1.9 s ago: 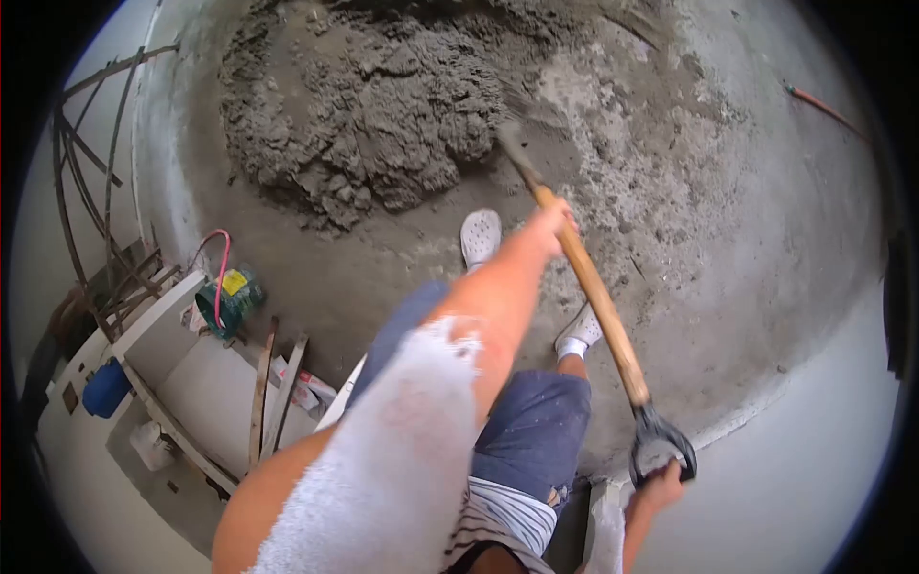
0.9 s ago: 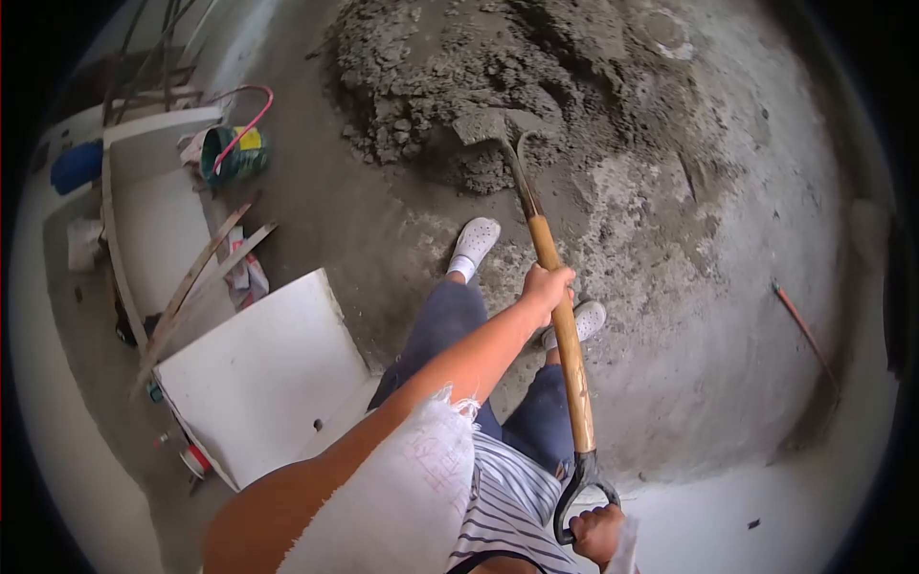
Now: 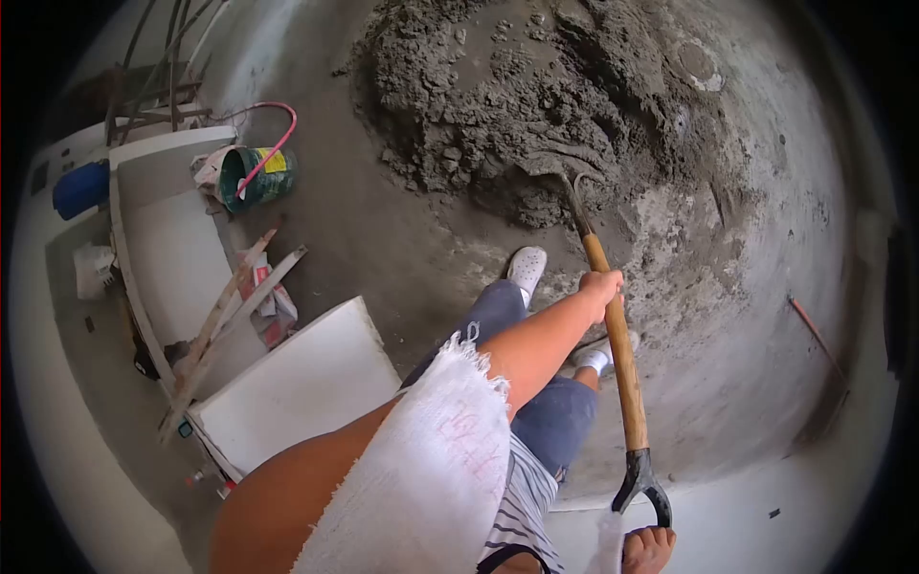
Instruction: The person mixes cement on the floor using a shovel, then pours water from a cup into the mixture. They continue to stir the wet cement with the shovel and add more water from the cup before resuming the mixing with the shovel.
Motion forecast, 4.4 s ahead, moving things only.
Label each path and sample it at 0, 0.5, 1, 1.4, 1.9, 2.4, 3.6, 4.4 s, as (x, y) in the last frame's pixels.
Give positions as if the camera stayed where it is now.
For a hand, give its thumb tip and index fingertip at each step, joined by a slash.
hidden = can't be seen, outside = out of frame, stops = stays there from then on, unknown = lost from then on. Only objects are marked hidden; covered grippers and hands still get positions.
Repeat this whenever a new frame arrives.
wooden shovel with black D-grip: (617, 330) (521, 417) (486, 425) (444, 310) (428, 311) (450, 301) (450, 288) (484, 322)
left hand: (621, 280)/(615, 286) (523, 346)/(526, 350) (503, 384)/(499, 388) (461, 271)/(458, 275) (443, 266)/(440, 268) (458, 246)/(445, 237) (475, 246)/(472, 245) (505, 266)/(498, 263)
right hand: (621, 540)/(624, 546) outside/(523, 570) (491, 538)/(489, 538) (451, 444)/(450, 446) (444, 439)/(441, 438) (456, 415)/(452, 422) (431, 414)/(429, 412) (482, 459)/(474, 445)

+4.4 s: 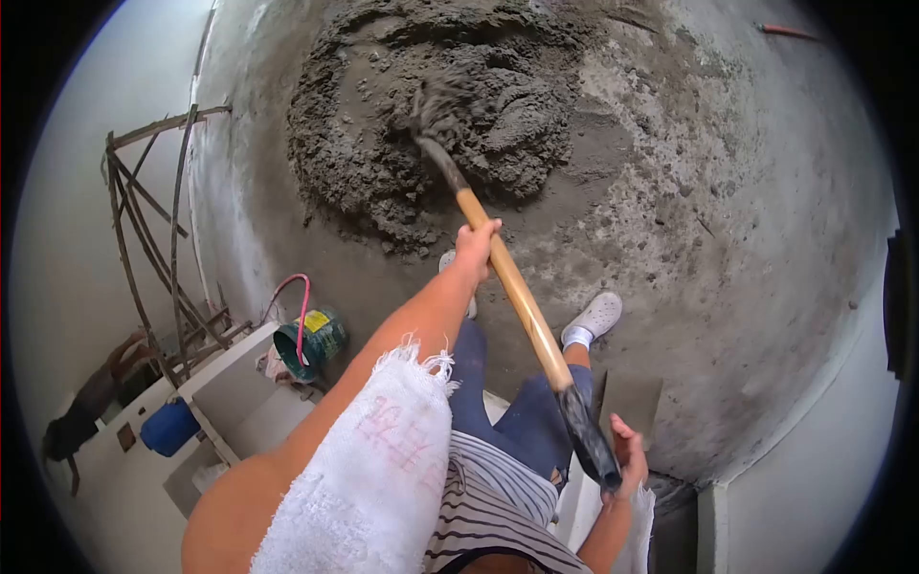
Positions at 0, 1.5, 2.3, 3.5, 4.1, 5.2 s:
wooden shovel with black D-grip: (517, 287) (640, 155) (416, 60) (525, 112) (626, 138) (706, 138)
left hand: (497, 224)/(491, 229) (595, 116)/(585, 133) (444, 69)/(423, 85) (551, 114)/(519, 134) (602, 121)/(608, 136) (708, 144)/(645, 141)
right hand: (634, 440)/(617, 431) (857, 269)/(852, 297) (600, 45)/(604, 76) (783, 191)/(787, 222) (865, 234)/(863, 263) (881, 288)/(880, 319)

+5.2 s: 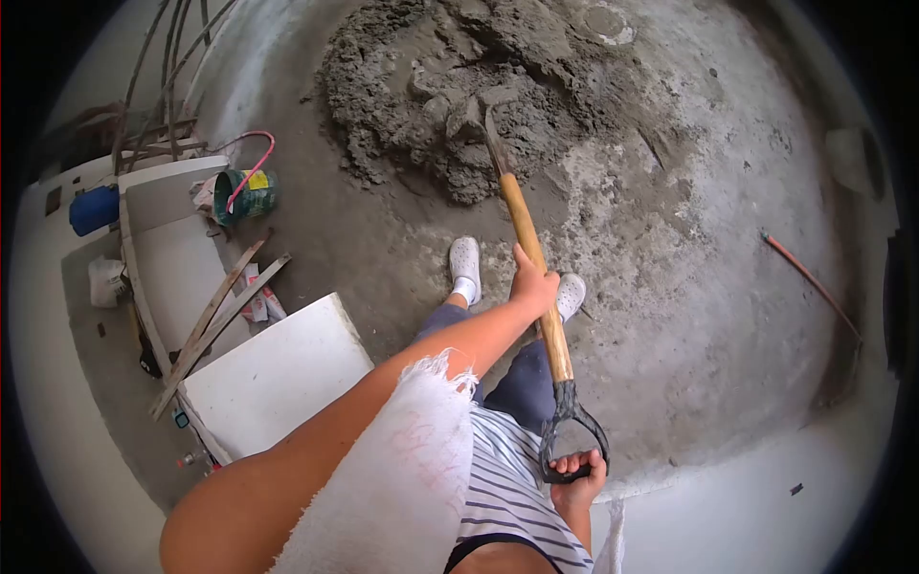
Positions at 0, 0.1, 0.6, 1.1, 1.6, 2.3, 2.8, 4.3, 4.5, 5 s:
wooden shovel with black D-grip: (537, 270) (540, 270) (534, 272) (520, 278) (530, 298) (570, 298) (365, 322) (491, 333) (560, 385) (617, 358)
left hand: (550, 272)/(512, 241) (549, 266)/(514, 240) (550, 277)/(517, 255) (532, 272)/(503, 253) (541, 295)/(505, 271) (583, 289)/(555, 280) (443, 294)/(431, 275) (527, 294)/(522, 303) (577, 373)/(573, 382) (628, 335)/(622, 338)
right hand: (600, 446)/(584, 460) (601, 434)/(587, 449) (602, 436)/(589, 450) (603, 439)/(590, 452) (601, 452)/(590, 464) (647, 463)/(633, 466) (509, 517)/(648, 377) (465, 547)/(498, 548) (547, 550)/(563, 545) (580, 504)/(592, 500)

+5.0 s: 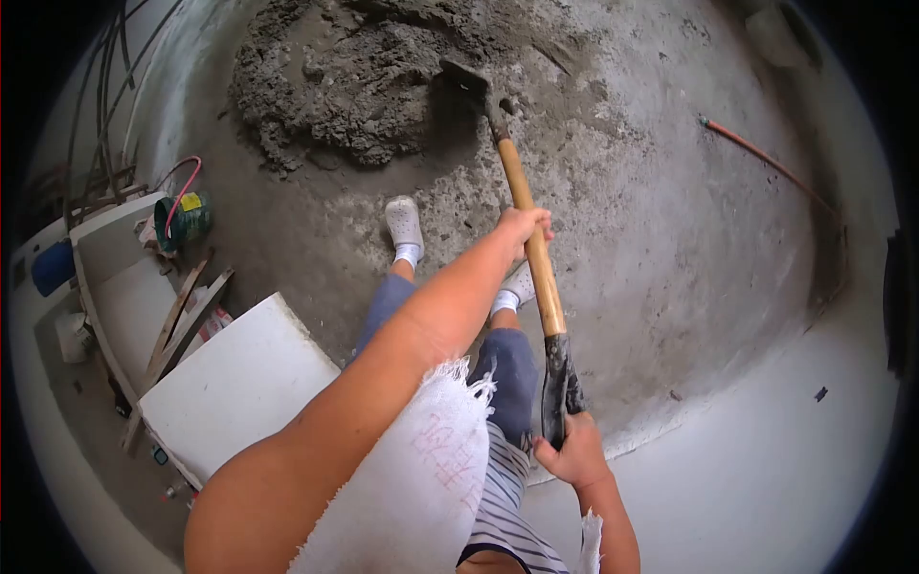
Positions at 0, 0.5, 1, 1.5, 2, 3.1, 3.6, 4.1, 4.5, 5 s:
wooden shovel with black D-grip: (531, 232) (577, 283) (553, 326) (482, 88) (381, 59) (457, 167) (386, 200) (339, 241) (123, 262) (93, 260)
left hand: (547, 214)/(543, 222) (588, 264)/(578, 268) (565, 308)/(561, 314) (470, 64)/(470, 69) (399, 51)/(398, 57) (426, 124)/(420, 133) (379, 170)/(368, 175) (360, 220)/(356, 221) (200, 293)/(207, 301) (251, 390)/(260, 398)
right hand: (536, 443)/(555, 436) (625, 474)/(627, 477) (603, 489)/(595, 495) (629, 193)/(629, 192) (434, 184)/(439, 172) (599, 356)/(599, 352) (439, 399)/(444, 381) (346, 448)/(360, 434) (139, 382)/(119, 364) (55, 263)/(48, 248)

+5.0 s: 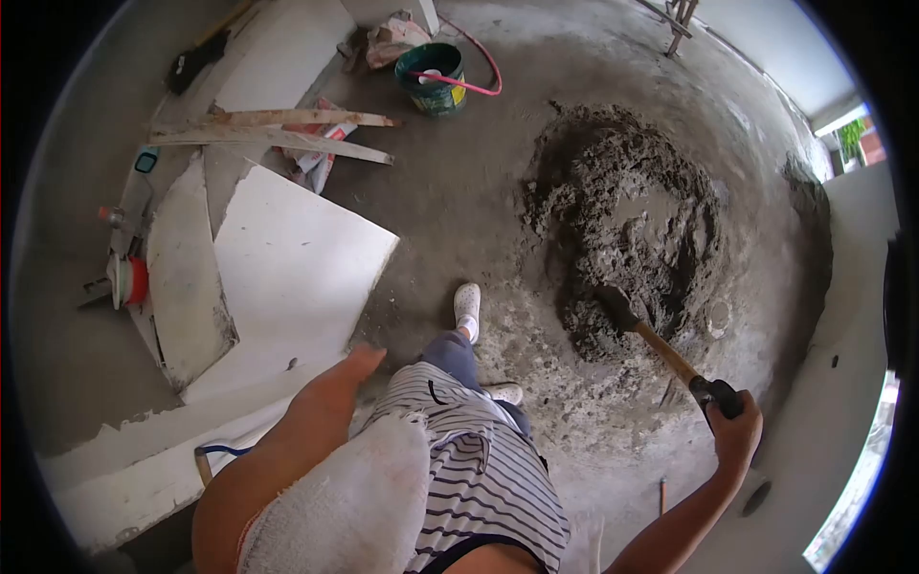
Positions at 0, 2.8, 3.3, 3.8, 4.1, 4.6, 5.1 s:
wooden shovel with black D-grip: (668, 354) hidden (599, 191) (630, 181) (667, 233) (692, 286) (684, 322)
white plastic cup: hidden hidden (422, 96) (463, 69) (556, 128) (666, 228) (636, 260)

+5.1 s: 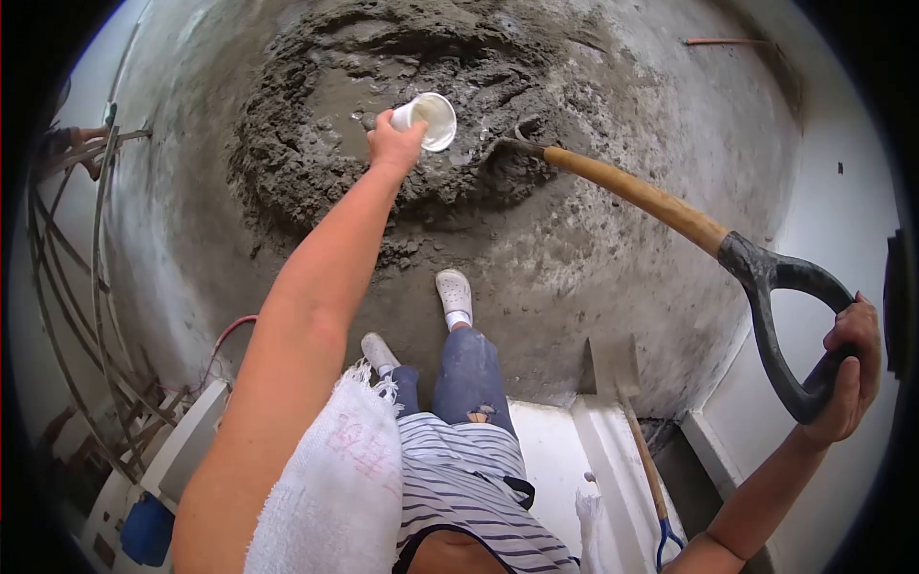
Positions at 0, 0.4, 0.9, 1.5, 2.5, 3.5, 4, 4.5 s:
wooden shovel with black D-grip: (640, 194) (656, 196) (640, 179) (475, 294) (762, 399) (785, 245) (711, 198) (665, 108)
white plastic cup: (427, 122) (483, 98) (372, 17) (248, 432) (258, 409) stops
left hand: (428, 125)/(393, 108) (503, 104)/(455, 80) (378, 33)/outside (213, 469)/(231, 463) (482, 357)/(478, 351) (708, 178)/(714, 188) (670, 159)/(668, 162) (588, 80)/(585, 83)
right hand: (848, 364)/(839, 332) (844, 374)/(835, 337) (836, 399)/(830, 351) (730, 453)/(733, 428) (812, 464)/(852, 405) (865, 331)/(851, 329) (804, 263)/(797, 276) (788, 208)/(794, 195)

